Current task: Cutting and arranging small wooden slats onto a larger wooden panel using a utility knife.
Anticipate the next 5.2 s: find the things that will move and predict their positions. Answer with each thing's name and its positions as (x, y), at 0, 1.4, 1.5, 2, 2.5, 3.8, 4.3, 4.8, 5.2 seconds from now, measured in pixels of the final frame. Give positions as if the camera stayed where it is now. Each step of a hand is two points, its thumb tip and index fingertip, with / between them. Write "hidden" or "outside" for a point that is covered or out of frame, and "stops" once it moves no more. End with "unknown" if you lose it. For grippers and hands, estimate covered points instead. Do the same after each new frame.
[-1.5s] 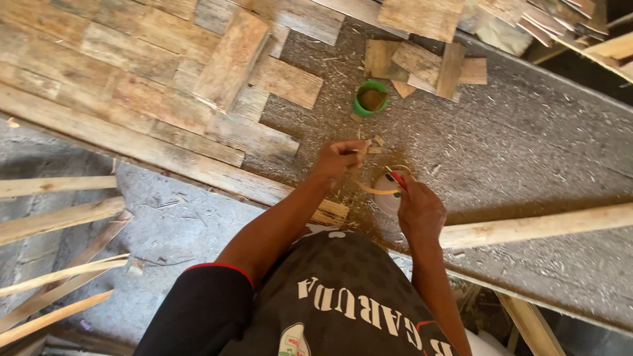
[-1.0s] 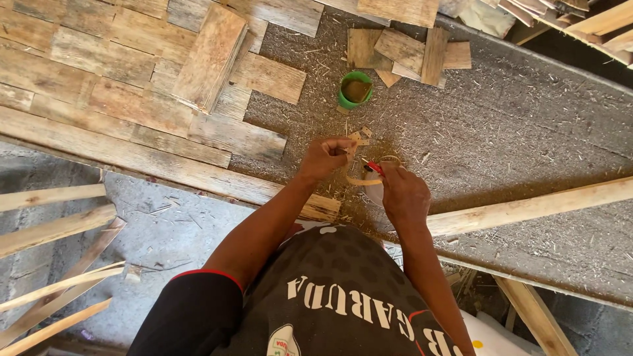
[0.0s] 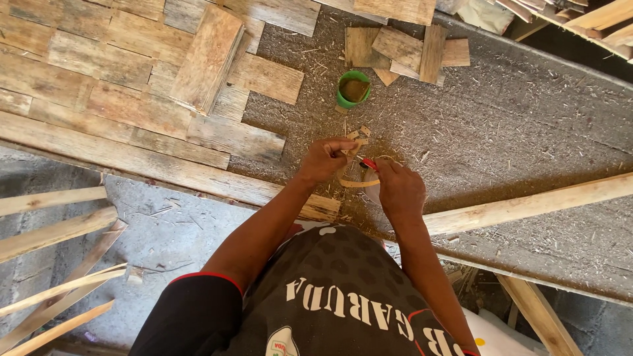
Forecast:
red utility knife: (368, 163) (380, 170) (376, 169) (371, 168) (370, 166) (385, 170) (376, 167) (373, 162) (371, 162)
right hand: (382, 170)/(379, 160) (385, 181)/(386, 166) (382, 179)/(383, 167) (380, 175)/(379, 165) (380, 173)/(378, 163) (391, 180)/(394, 171) (384, 177)/(385, 164) (381, 171)/(383, 158) (380, 171)/(382, 159)

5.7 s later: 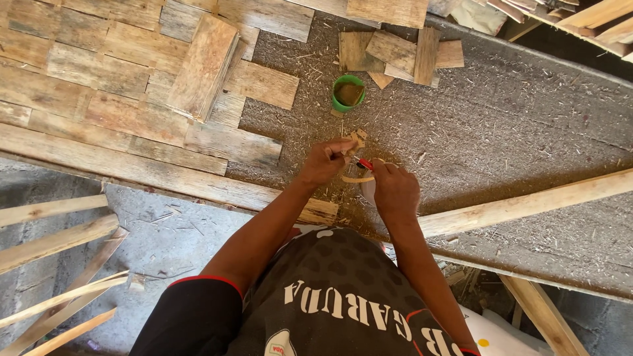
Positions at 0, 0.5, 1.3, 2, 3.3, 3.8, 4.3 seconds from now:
red utility knife: (364, 163) (371, 167) (373, 170) (367, 164) (374, 166) (377, 165) (371, 164)
left hand: (348, 158)/(356, 143) (351, 152)/(348, 144) (347, 155)/(350, 143) (349, 158)/(353, 141) (349, 152)/(347, 146) (345, 150)/(344, 135) (347, 155)/(352, 135)
right hand: (377, 169)/(376, 162) (383, 177)/(379, 165) (380, 181)/(381, 166) (375, 172)/(376, 161) (385, 181)/(385, 174) (383, 178)/(386, 163) (379, 175)/(382, 162)

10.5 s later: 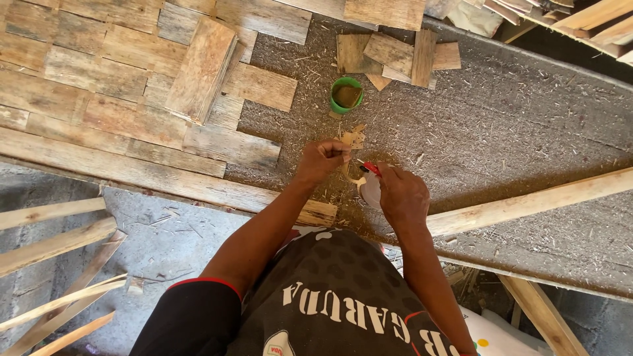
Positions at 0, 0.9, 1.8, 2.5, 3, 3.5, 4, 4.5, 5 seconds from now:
thin curled tan strip: (347, 174) (349, 176) (348, 175) (358, 171) (362, 172) (361, 178) (359, 181) (357, 183) (353, 179)
left hand: (347, 159)/(349, 149) (349, 160)/(356, 145) (350, 152)/(350, 134) (351, 151)/(351, 139) (353, 150)/(354, 138) (352, 156)/(361, 142) (348, 160)/(358, 143) (347, 160)/(358, 145) (339, 153)/(340, 141)
right hand: (376, 178)/(380, 164) (375, 174)/(376, 161) (384, 171)/(381, 162) (390, 180)/(392, 166) (386, 176)/(388, 162) (381, 173)/(381, 160) (378, 171)/(376, 160) (375, 174)/(371, 162) (380, 183)/(380, 167)

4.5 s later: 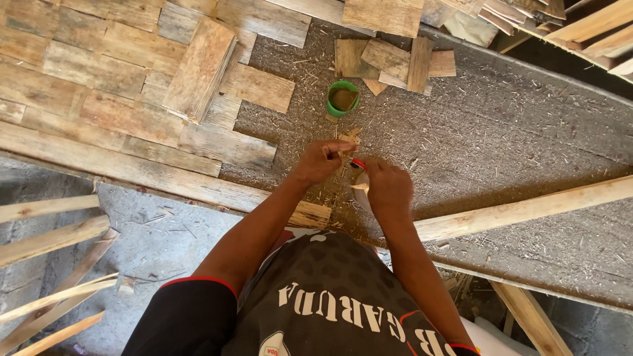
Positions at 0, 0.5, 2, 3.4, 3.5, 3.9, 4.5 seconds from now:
red utility knife: (357, 163) (366, 163) (387, 162) (359, 163) (359, 162) (357, 162) (373, 165)
thin curled tan strip: (353, 183) (350, 179) (345, 166) (337, 174) (337, 173) (340, 172) (338, 165)
left hand: (344, 160)/(355, 146) (336, 154)/(337, 142) (328, 128)/(327, 124) (341, 160)/(349, 143) (340, 159)/(349, 141) (343, 155)/(349, 140) (337, 152)/(339, 141)
right hand: (372, 174)/(367, 162) (377, 183)/(377, 167) (392, 173)/(396, 161) (369, 170)/(368, 159) (371, 169)/(368, 158) (370, 172)/(366, 160) (380, 176)/(382, 167)

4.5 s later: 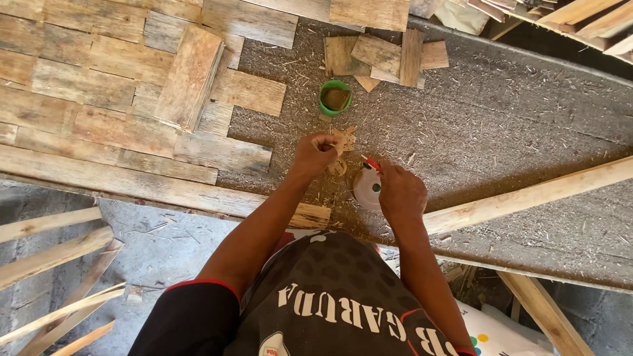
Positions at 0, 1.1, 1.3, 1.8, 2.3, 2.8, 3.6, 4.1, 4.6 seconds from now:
red utility knife: (373, 164) (359, 161) (359, 159) (359, 160) (377, 162) (367, 164) (359, 159) (367, 160) (372, 162)
right hand: (380, 175)/(382, 165) (370, 167)/(370, 156) (371, 165)/(369, 155) (372, 171)/(372, 164) (386, 174)/(387, 167) (375, 176)/(377, 161) (370, 167)/(371, 158) (381, 175)/(376, 160) (380, 173)/(382, 160)

